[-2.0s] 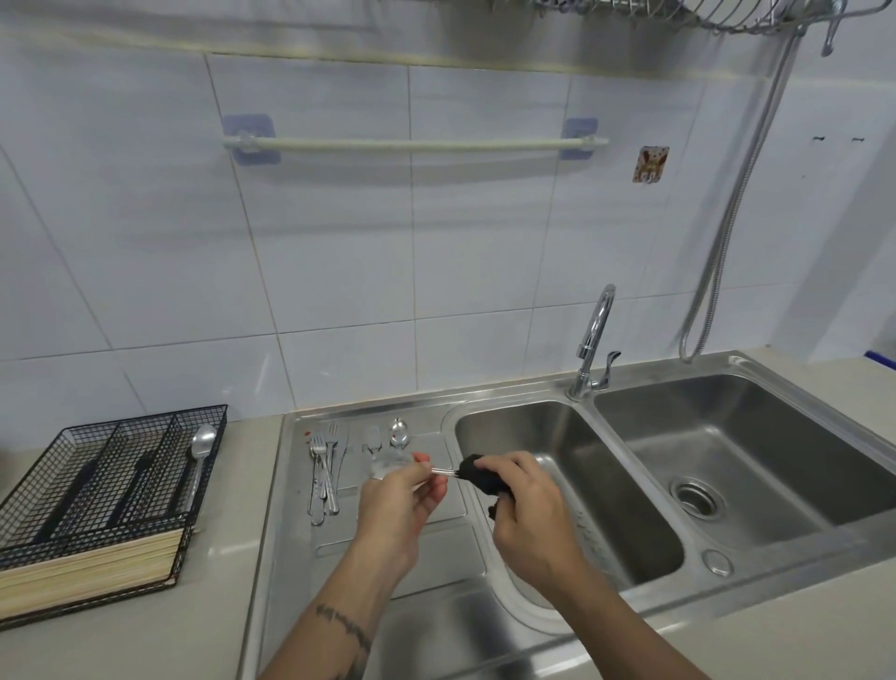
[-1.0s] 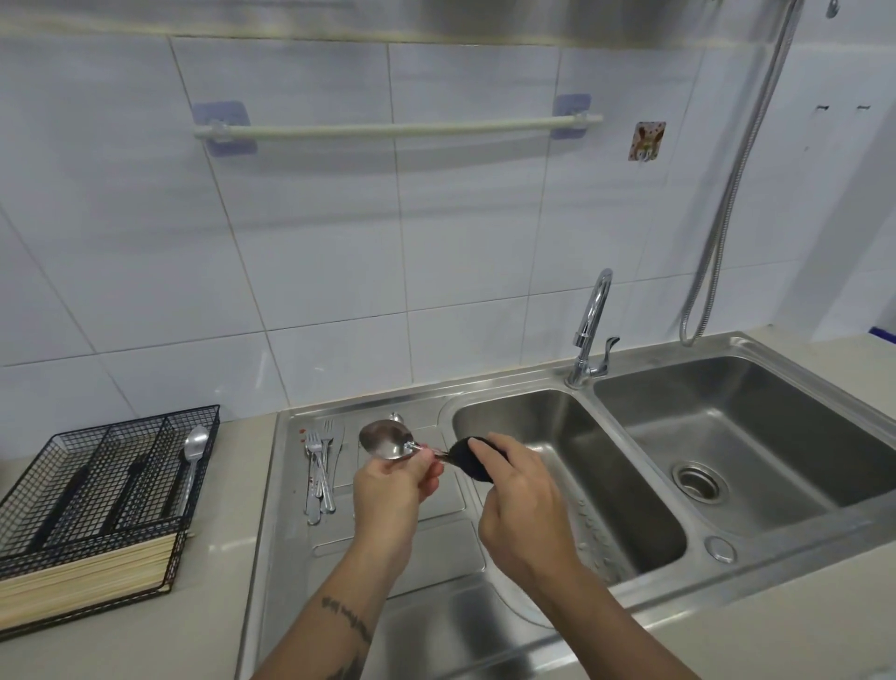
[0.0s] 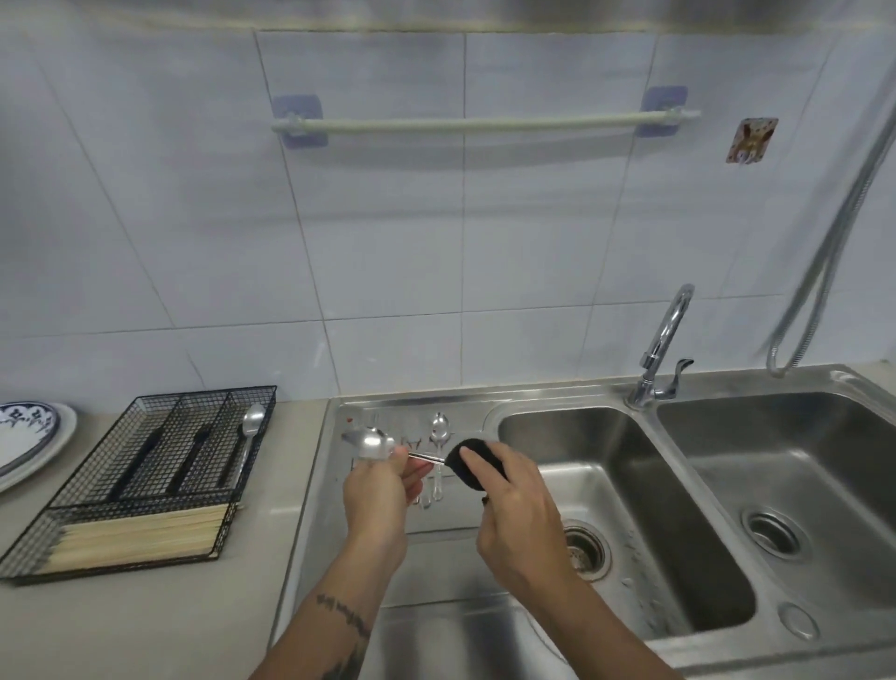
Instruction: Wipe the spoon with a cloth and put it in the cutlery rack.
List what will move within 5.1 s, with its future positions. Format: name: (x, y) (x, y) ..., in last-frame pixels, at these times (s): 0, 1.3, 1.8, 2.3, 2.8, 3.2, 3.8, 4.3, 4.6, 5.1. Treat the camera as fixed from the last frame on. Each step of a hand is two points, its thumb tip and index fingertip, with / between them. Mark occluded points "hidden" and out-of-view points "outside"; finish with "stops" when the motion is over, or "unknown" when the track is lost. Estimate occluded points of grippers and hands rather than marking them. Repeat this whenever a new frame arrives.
black cloth: (470, 463) (401, 464) (461, 460) (487, 468) (501, 471) (520, 452) (525, 460) (558, 467) (587, 460) (595, 454)
metal spoon: (413, 454) (240, 442) (227, 451) stops
metal spoon: (438, 449) (438, 449) (438, 449) (438, 449) (456, 450) (476, 463) (498, 469) (529, 477) (575, 472) (580, 472)
left hand: (401, 452)/(409, 452) (228, 458)/(238, 446) (364, 452)/(377, 439) (441, 465)/(433, 454) (443, 467)/(441, 459) (475, 461)/(469, 462) (493, 457)/(490, 462) (504, 472)/(522, 472) (562, 467)/(562, 471) (564, 481)/(579, 479)
right hand: (492, 510)/(467, 451) (416, 481)/(394, 456) (476, 475)/(458, 448) (498, 485)/(489, 455) (508, 482)/(498, 456) (534, 480)/(520, 435) (558, 527)/(530, 467) (598, 518)/(561, 461) (628, 501)/(593, 446) (635, 490)/(598, 441)

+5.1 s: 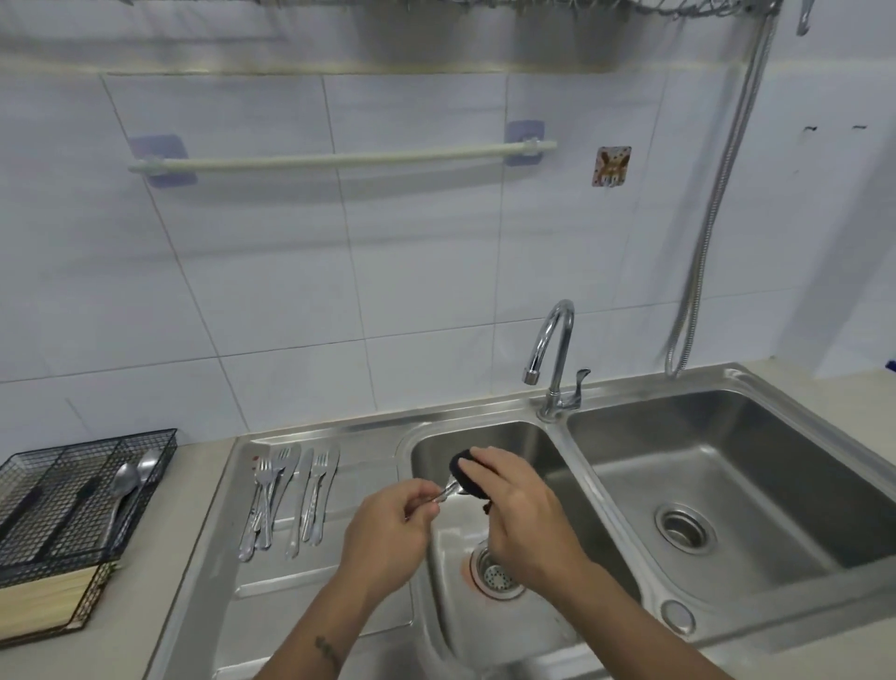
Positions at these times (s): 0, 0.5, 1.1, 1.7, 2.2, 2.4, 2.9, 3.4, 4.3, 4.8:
black cloth: (466, 474) (361, 488) (325, 483) (351, 488) (310, 486) (324, 484) (298, 479) (259, 504) (266, 508) (302, 495)
metal spoon: (444, 494) (293, 494) (281, 474) (291, 477) (285, 476) (275, 481) (243, 514) (235, 522) (121, 481) (125, 499)
left hand: (437, 503)/(450, 500) (295, 502)/(299, 487) (278, 470)/(278, 474) (274, 468)/(286, 476) (276, 474)/(295, 476) (259, 478)/(275, 483) (244, 497)/(257, 510) (223, 527)/(229, 532) (101, 496)/(114, 480) (171, 485)/(188, 471)
right hand: (503, 506)/(469, 460) (382, 516)/(365, 457) (345, 530)/(319, 468) (375, 526)/(355, 460) (340, 531)/(309, 469) (352, 535)/(318, 466) (329, 509)/(303, 451) (298, 535)/(261, 495) (288, 522)/(267, 490) (324, 508)/(297, 475)

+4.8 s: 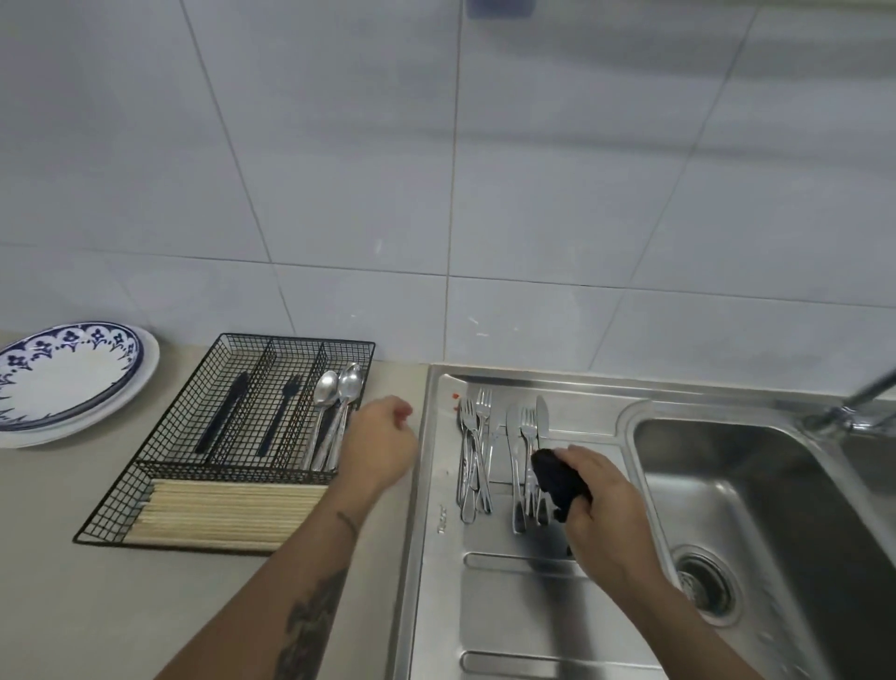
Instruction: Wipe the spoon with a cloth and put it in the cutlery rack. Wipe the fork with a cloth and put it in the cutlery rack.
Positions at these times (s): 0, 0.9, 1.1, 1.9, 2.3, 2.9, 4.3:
black cloth: (557, 480) (589, 512) (586, 499) (659, 529) (681, 553) (630, 573) (677, 586)
metal fork: (472, 453) (474, 446) (486, 453) (560, 539) (565, 562) (557, 588) (544, 534)
left hand: (398, 421)/(411, 407) (470, 471)/(474, 469) (462, 469)/(477, 467) (554, 535)/(539, 536) (536, 545)/(539, 558) (549, 578)/(570, 592) (543, 532)/(552, 535)
right hand: (586, 505)/(552, 453) (618, 535)/(588, 480) (615, 525)/(580, 470) (698, 593)/(663, 520) (718, 608)/(683, 531) (672, 646)/(632, 559) (727, 638)/(679, 533)

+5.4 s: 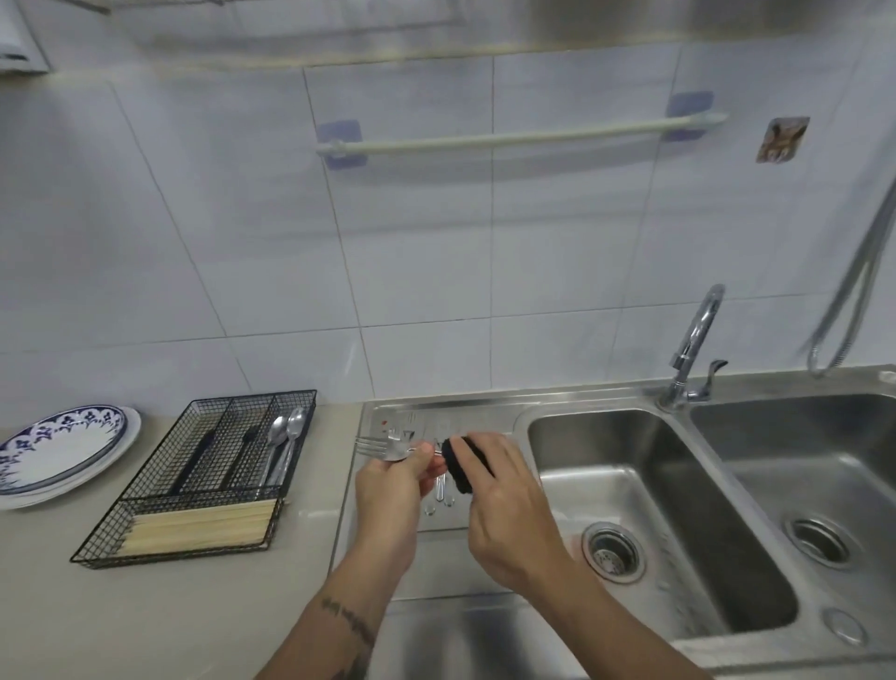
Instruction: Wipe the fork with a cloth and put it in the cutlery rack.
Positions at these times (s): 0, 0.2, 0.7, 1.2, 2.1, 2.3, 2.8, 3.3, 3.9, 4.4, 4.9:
black cloth: (459, 463) (476, 465) (488, 479) (388, 480) (349, 475) (362, 474) (416, 469) (455, 483) (463, 483) (405, 481) (402, 496)
metal fork: (419, 451) (429, 462) (442, 474) (342, 474) (226, 435) (242, 450) stops
metal fork: hidden hidden hidden hidden (405, 440) (405, 440) (405, 440) (405, 440) (408, 439) (371, 514) (346, 555)
left hand: (429, 449)/(435, 450) (445, 456)/(450, 454) (440, 464)/(451, 468) (342, 469)/(353, 472) (208, 446)/(220, 432) (225, 453)/(237, 439) (342, 448)/(353, 443) (403, 449)/(401, 444) (405, 449)/(404, 440) (374, 502)/(377, 509) (336, 548)/(356, 544)
right hand: (480, 489)/(454, 438) (473, 491)/(470, 441) (518, 502)/(489, 460) (421, 536)/(388, 468) (368, 499)/(343, 459) (375, 487)/(360, 457) (428, 480)/(412, 444) (465, 499)/(451, 460) (470, 498)/(457, 461) (422, 503)/(401, 462) (425, 532)/(398, 496)

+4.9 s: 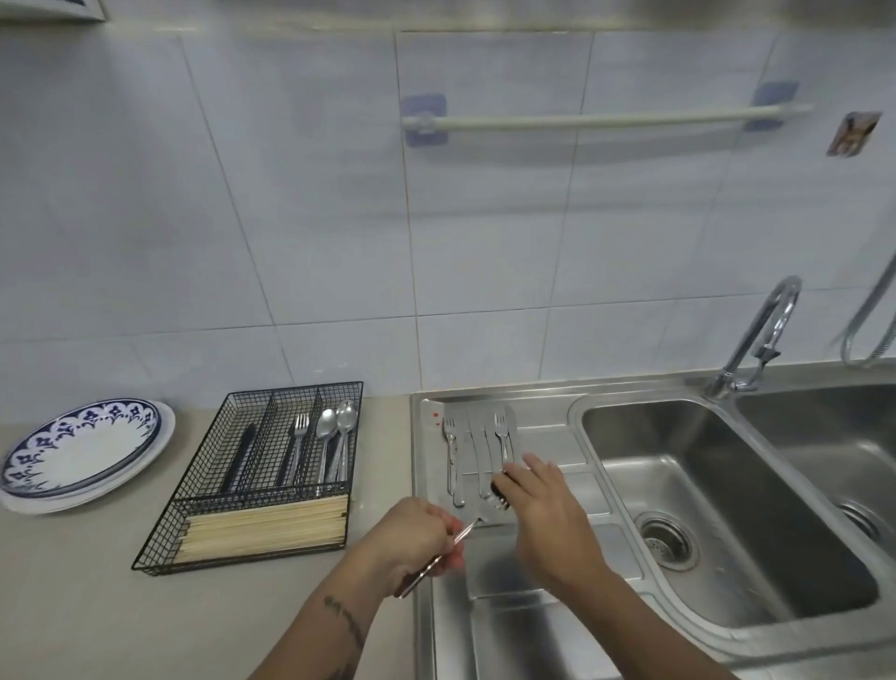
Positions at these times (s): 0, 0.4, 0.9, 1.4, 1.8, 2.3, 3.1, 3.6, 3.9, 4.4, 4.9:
black cloth: (500, 489) (512, 480) (514, 498) (517, 514) (482, 508) (502, 493) (461, 447) (468, 438) (477, 458) (445, 476) (420, 461)
metal fork: (445, 551) (470, 501) (481, 569) (457, 492) (446, 475) (442, 473) (436, 486) (436, 474) (415, 461) (412, 454) (331, 451)
left hand: (438, 545)/(461, 539) (449, 523)/(480, 523) (484, 557)/(508, 553) (457, 492)/(455, 487) (451, 475)/(453, 482) (444, 469)/(458, 477) (438, 451)/(458, 458) (425, 483)/(446, 470) (411, 442)/(431, 439) (401, 450)/(407, 444) (314, 431)/(323, 428)
right hand: (529, 525)/(496, 489) (539, 504)/(510, 450) (532, 529)/(502, 475) (535, 525)/(509, 472) (505, 530)/(479, 475) (534, 531)/(502, 456) (492, 467)/(461, 416) (492, 449)/(467, 404) (496, 470)/(476, 422) (468, 505)/(439, 451) (441, 477)/(417, 434)

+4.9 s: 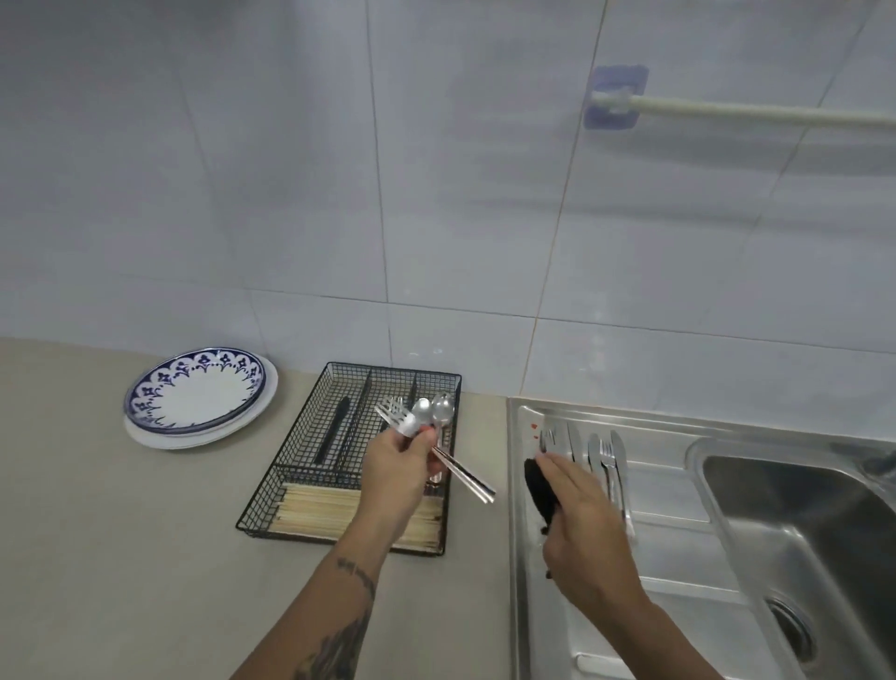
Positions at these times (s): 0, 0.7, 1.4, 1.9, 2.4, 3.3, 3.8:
black cloth: (539, 489) (507, 481) (604, 497) (638, 526) (631, 513) (656, 547) (651, 562)
metal fork: (437, 453) (379, 411) (379, 433) stops
metal fork: (549, 442) (549, 442) (549, 442) (551, 475) (550, 456) (572, 468) (536, 526)
left hand: (427, 430)/(436, 429) (376, 409)/(377, 390) (527, 463)/(529, 459) (553, 446)/(544, 450) (530, 425)/(530, 433) (536, 428)/(541, 442) (542, 480)/(563, 481)
right hand: (562, 512)/(540, 458) (528, 494)/(501, 454) (620, 519)/(600, 469) (651, 542)/(634, 491) (648, 530)/(627, 479) (677, 574)/(646, 516) (672, 568)/(642, 510)

